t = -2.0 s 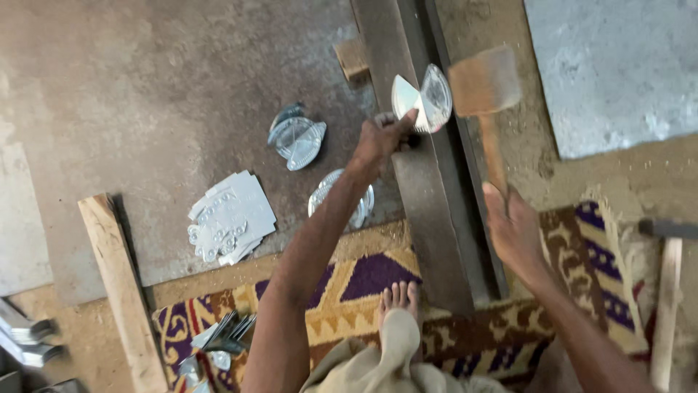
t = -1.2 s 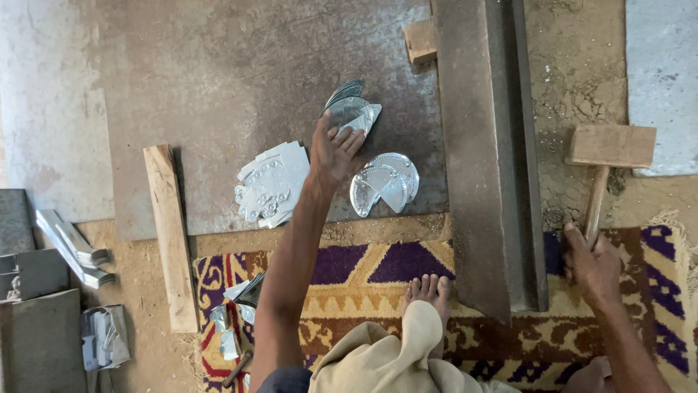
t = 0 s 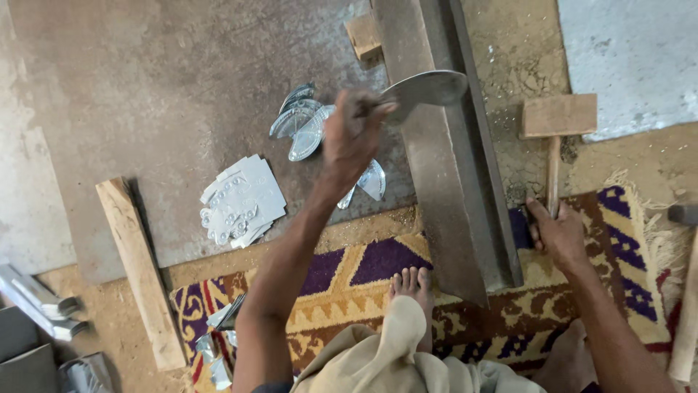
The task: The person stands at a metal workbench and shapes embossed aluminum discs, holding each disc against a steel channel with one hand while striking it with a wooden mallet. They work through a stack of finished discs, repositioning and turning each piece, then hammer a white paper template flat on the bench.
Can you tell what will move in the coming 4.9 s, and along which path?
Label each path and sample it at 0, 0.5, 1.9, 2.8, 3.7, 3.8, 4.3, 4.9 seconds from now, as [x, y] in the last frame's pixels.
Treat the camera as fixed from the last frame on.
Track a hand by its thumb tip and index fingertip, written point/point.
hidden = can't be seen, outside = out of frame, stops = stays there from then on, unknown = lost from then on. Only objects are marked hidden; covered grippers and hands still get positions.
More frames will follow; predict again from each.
wooden mallet: [557, 129] [561, 105] [527, 39] [500, 71] [597, 119] stops
notched embossed aluminum disc: [423, 90] [444, 91] [444, 92] [445, 106] [447, 125] [450, 132] [443, 150] [436, 123]
left hand: [387, 112]/[375, 104] [414, 101]/[420, 102] [417, 97]/[422, 102] [419, 111]/[425, 114] [430, 116]/[420, 121] [430, 123]/[423, 126] [432, 141]/[431, 143] [426, 112]/[420, 117]
right hand: [530, 202]/[537, 220] [538, 190]/[537, 212] [521, 137]/[515, 169] [517, 164]/[517, 158] [448, 102]/[451, 108] [451, 107]/[450, 117] [449, 126]/[446, 137] [571, 196]/[599, 203]

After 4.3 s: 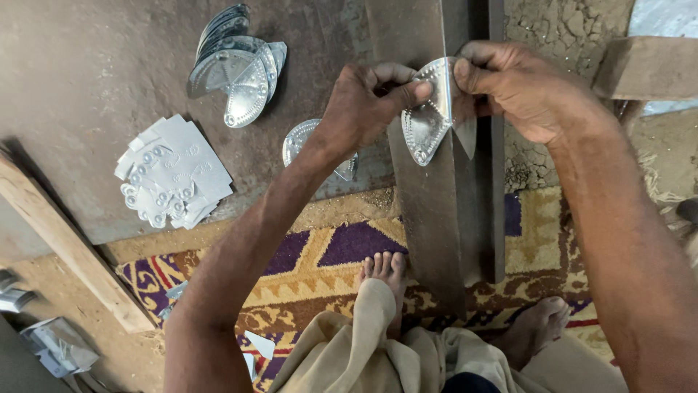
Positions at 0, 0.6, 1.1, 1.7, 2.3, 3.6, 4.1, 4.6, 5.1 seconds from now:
wooden mallet: [648, 74] [648, 74] outside [645, 6] [590, 51] [525, 17] [586, 71] stops
notched embossed aluminum disc: [438, 106] [431, 60] [426, 55] [431, 53] [459, 58] [431, 21] [349, 84] [239, 36] [241, 45]
left hand: [424, 94]/[422, 91] [419, 46]/[409, 48] [410, 44]/[396, 44] [413, 40]/[402, 46] [427, 47]/[516, 25] [419, 35]/[408, 45] [335, 117]/[340, 85] [211, 51]/[226, 43] [223, 52]/[145, 37]
right hand: [451, 71]/[444, 87] [575, 151]/[602, 158] outside/[636, 190] [563, 179]/[533, 203] [531, 178]/[532, 185] [542, 175]/[510, 201] [537, 159]/[534, 179] [525, 162]/[527, 180] [524, 166]/[525, 185]

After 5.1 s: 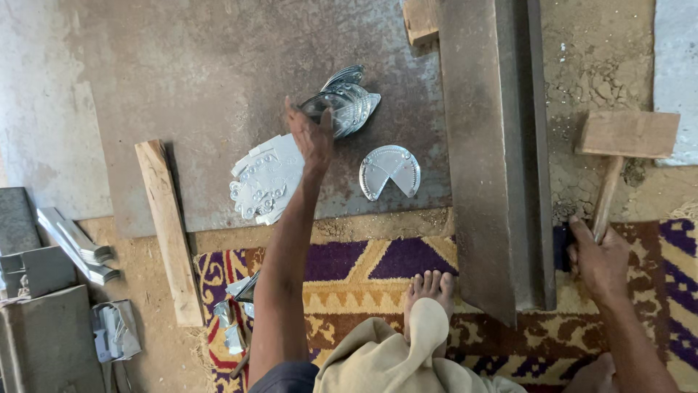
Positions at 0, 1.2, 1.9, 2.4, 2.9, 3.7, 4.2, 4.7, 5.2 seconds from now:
wooden mallet: [625, 146] [623, 148] [629, 141] outside [593, 72] outside [545, 76] [687, 118] [684, 132]
notched embossed aluminum disc: [389, 170] [443, 102] [504, 80] [503, 80] [500, 78] [503, 79] [498, 101] [507, 101] [501, 126]
left hand: [330, 110]/[283, 95] [404, 123]/[396, 116] [467, 79]/[472, 85] [467, 79]/[471, 90] [470, 79]/[473, 87] [469, 80]/[475, 84] [471, 98]/[473, 109] [485, 88]/[479, 95] [482, 110]/[469, 115]
right hand: [573, 222]/[576, 240] [572, 219]/[576, 239] [614, 203]/[595, 228] [657, 221]/[610, 232] [580, 192]/[560, 214] [615, 171]/[597, 179] [602, 186]/[580, 199] [655, 196]/[654, 212] [515, 96]/[514, 105]

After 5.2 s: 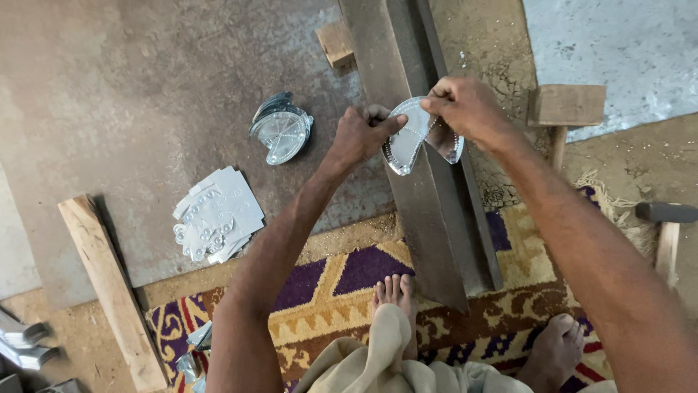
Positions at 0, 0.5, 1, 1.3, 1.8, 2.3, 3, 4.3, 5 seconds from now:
wooden mallet: [566, 116] [566, 116] [566, 116] [564, 121] [659, 121] [533, 75] [519, 104] [633, 70] [544, 131]
notched embossed aluminum disc: [422, 131] [419, 141] [418, 127] [414, 118] [412, 120] [416, 118] [423, 115] [415, 95] [361, 150]
left hand: [403, 120]/[394, 125] [407, 132]/[406, 135] [400, 117]/[396, 121] [398, 105]/[392, 111] [396, 109]/[391, 116] [397, 106]/[392, 113] [400, 114]/[408, 63] [405, 109]/[395, 121] [361, 167]/[352, 156]
right hand: [428, 104]/[430, 112] [422, 113]/[421, 124] [536, 161]/[557, 169] [543, 182]/[560, 190] [623, 156]/[576, 174] [497, 181]/[485, 204] [500, 201]/[500, 218] [575, 189]/[535, 204] [529, 190]/[530, 208]

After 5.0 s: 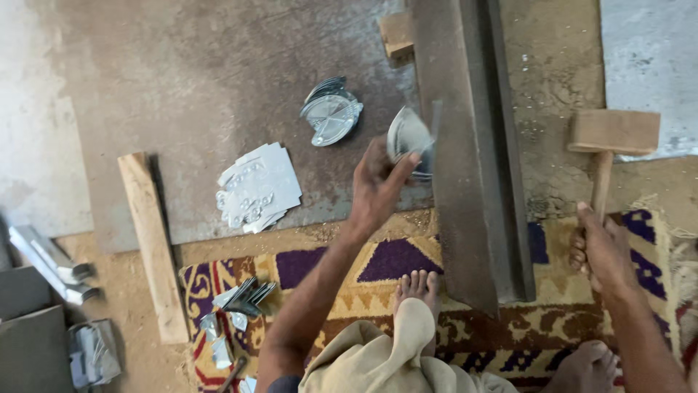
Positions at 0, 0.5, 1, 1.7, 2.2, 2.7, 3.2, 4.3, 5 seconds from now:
wooden mallet: [612, 144] [609, 150] [607, 149] [589, 221] hidden hidden hidden [611, 153] [611, 153]
notched embossed aluminum disc: [411, 142] [357, 182] [363, 175] [351, 125] hidden hidden hidden hidden hidden
stack of folded aluminum discs: [329, 109] [329, 109] [329, 109] [343, 123] [311, 183] [187, 289] [188, 282] [191, 276] [191, 276]
left hand: [410, 159]/[401, 147] [366, 180]/[359, 177] [357, 158]/[359, 156] [336, 119]/[322, 110] [309, 190]/[311, 190] [183, 285]/[185, 293] [194, 278]/[165, 286] [348, 294]/[344, 275] [357, 300]/[355, 283]
right hand: [580, 207]/[578, 226] [568, 214]/[569, 228] [568, 218]/[569, 230] [563, 220]/[565, 233] [415, 282]/[425, 283] [410, 288]/[418, 283] [422, 264]/[431, 253] [583, 269]/[601, 259] [426, 300]/[431, 288]

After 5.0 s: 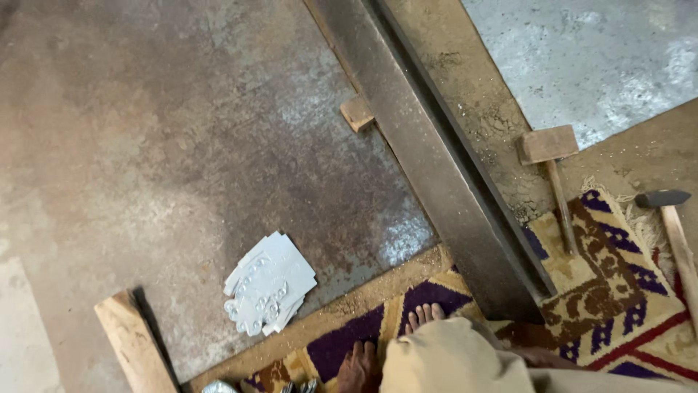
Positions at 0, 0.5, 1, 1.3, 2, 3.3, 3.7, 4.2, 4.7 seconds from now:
bunch of flat embossed metal plates: [269, 283] [269, 283] [269, 283] [269, 283] [259, 280] [417, 196] [395, 207] [375, 216] [383, 220]
left hand: [383, 362]/[374, 345] [397, 363]/[374, 341] outside/[331, 370] [282, 286]/[215, 302] [255, 287]/[223, 284] [401, 211]/[391, 200] [411, 222]/[400, 213] [388, 235]/[363, 214] [382, 240]/[364, 218]
right hand: [454, 332]/[452, 319] [434, 259]/[432, 248] [421, 263]/[428, 252] [418, 266]/[422, 252] [530, 182]/[532, 191] [428, 259]/[444, 177] [406, 254]/[395, 209] [386, 260]/[383, 204] [388, 256]/[381, 203]

